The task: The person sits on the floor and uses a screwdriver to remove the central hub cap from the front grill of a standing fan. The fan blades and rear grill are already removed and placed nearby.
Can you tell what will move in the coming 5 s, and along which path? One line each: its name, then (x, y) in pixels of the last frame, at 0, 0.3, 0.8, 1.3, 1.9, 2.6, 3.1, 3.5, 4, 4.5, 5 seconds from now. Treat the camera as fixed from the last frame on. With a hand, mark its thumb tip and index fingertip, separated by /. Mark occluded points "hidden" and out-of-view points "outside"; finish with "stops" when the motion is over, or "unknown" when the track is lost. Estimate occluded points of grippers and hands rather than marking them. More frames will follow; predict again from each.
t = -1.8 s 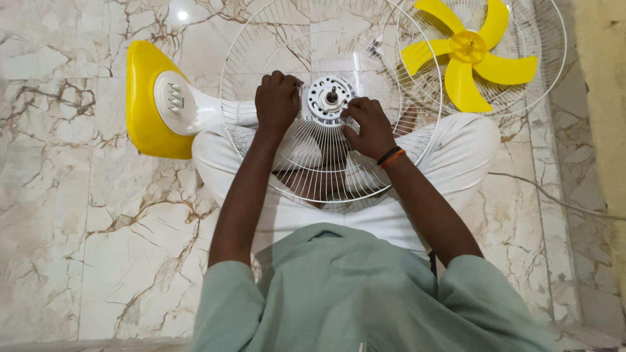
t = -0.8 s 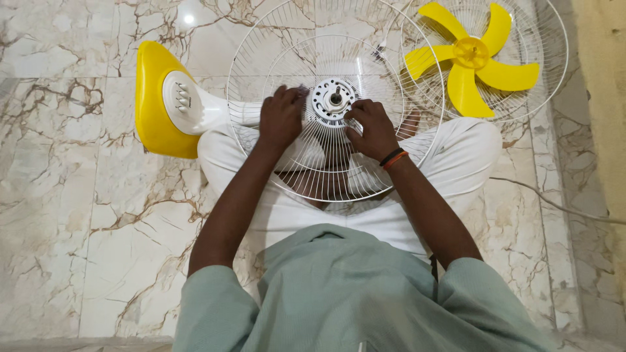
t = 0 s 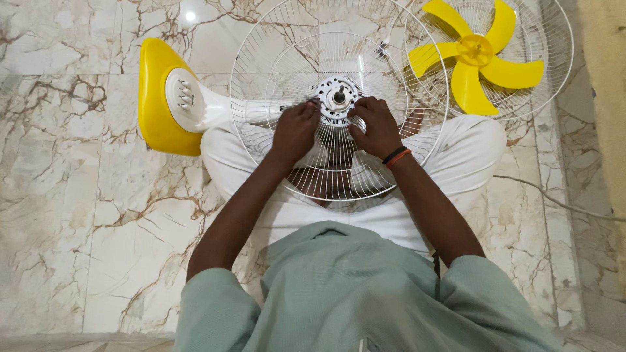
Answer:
small dark cleaning rag: (314, 102) (306, 119) (294, 74) (318, 95) (269, 74) (281, 79) (311, 84) (285, 78) (281, 83) (305, 89) (282, 91)
left hand: (309, 120)/(315, 108) (298, 136)/(309, 128) (293, 91)/(296, 75) (319, 108)/(321, 102) (276, 88)/(277, 83) (287, 93)/(289, 90) (315, 108)/(321, 98) (288, 100)/(294, 90) (278, 91)/(281, 77) (303, 87)/(306, 81) (283, 94)/(284, 89)

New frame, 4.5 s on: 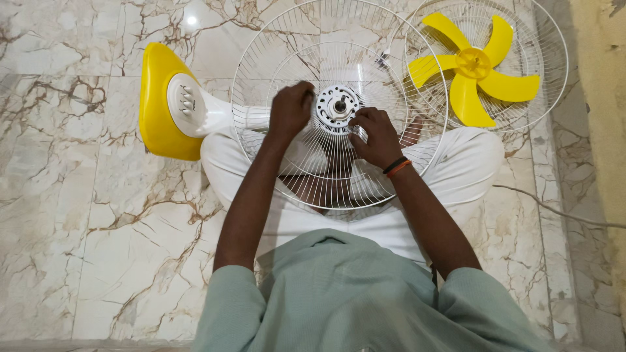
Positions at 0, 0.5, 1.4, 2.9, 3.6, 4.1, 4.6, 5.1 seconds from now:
small dark cleaning rag: (309, 96) (286, 98) (285, 100) (300, 106) (302, 109) (286, 104) (287, 90) (279, 100)
left hand: (307, 94)/(310, 88) (287, 101)/(288, 95) (283, 108)/(288, 103) (284, 101)/(284, 91) (301, 98)/(290, 100) (290, 73)/(289, 80) (289, 113)/(286, 80) (278, 105)/(276, 99)

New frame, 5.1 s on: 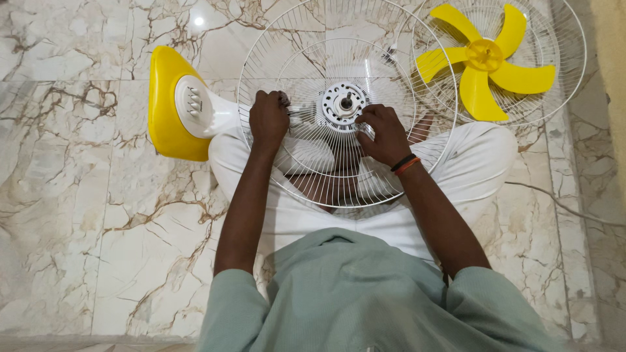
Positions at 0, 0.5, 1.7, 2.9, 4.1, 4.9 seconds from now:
small dark cleaning rag: (284, 99) (307, 102) (290, 83) (277, 92) (323, 83) (296, 92)
left hand: (282, 104)/(280, 98) (303, 113)/(304, 103) (293, 93)/(296, 88) (281, 101)/(283, 99) (322, 90)/(321, 85) (302, 105)/(303, 98)

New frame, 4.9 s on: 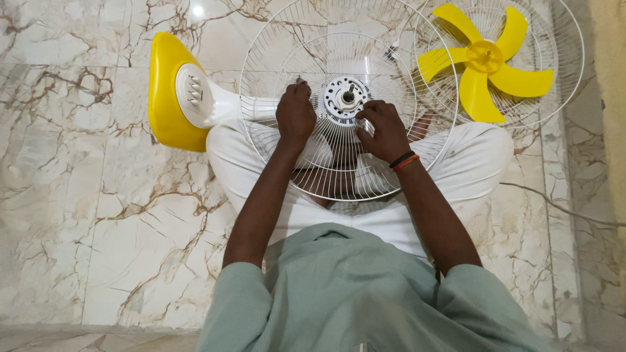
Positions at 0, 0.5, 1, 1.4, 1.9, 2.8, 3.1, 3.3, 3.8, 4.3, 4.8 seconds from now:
small dark cleaning rag: (300, 83) (323, 81) (273, 79) (310, 78) (327, 76) (332, 78) (315, 72) (293, 75) (328, 78) (281, 53) (324, 74)
left hand: (306, 97)/(307, 90) (325, 98)/(326, 84) (274, 87)/(278, 83) (317, 94)/(318, 95) (325, 86)/(325, 81) (332, 90)/(333, 86) (308, 82)/(310, 78) (293, 90)/(297, 84) (337, 98)/(337, 89) (282, 69)/(286, 58) (325, 93)/(326, 79)

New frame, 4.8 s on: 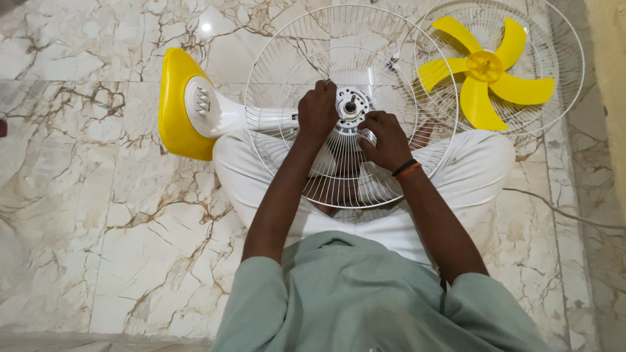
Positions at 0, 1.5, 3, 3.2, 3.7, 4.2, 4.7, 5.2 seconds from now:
small dark cleaning rag: (327, 84) (325, 90) (314, 105) (321, 96) (334, 70) (386, 73) (384, 67) (375, 79)
left hand: (327, 102)/(329, 89) (326, 97)/(326, 93) (319, 120)/(318, 116) (327, 109)/(326, 107) (331, 80)/(330, 70) (343, 75)/(325, 41) (339, 93)/(322, 72) (333, 100)/(318, 77)
right hand: (361, 141)/(361, 128) (362, 141)/(361, 127) (359, 141)/(359, 127) (359, 140)/(359, 127) (367, 126)/(372, 107) (390, 70)/(388, 57) (380, 80)/(377, 73) (353, 97)/(357, 87)

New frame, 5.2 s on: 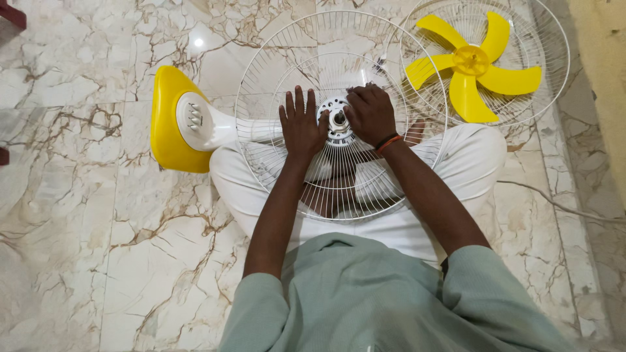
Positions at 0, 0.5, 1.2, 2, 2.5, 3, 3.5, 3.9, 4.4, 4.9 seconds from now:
small dark cleaning rag: (366, 89) (371, 78) (379, 75) (367, 86) (366, 84) (381, 69) (368, 82) (359, 95) (384, 76) (374, 85)
right hand: (346, 109)/(349, 98) (347, 106)/(358, 84) (351, 97)/(367, 70) (358, 99)/(354, 89) (356, 96)/(353, 90) (365, 88)/(371, 69) (367, 92)/(361, 87) (359, 90)/(351, 85) (369, 93)/(379, 74) (369, 105)/(367, 95)

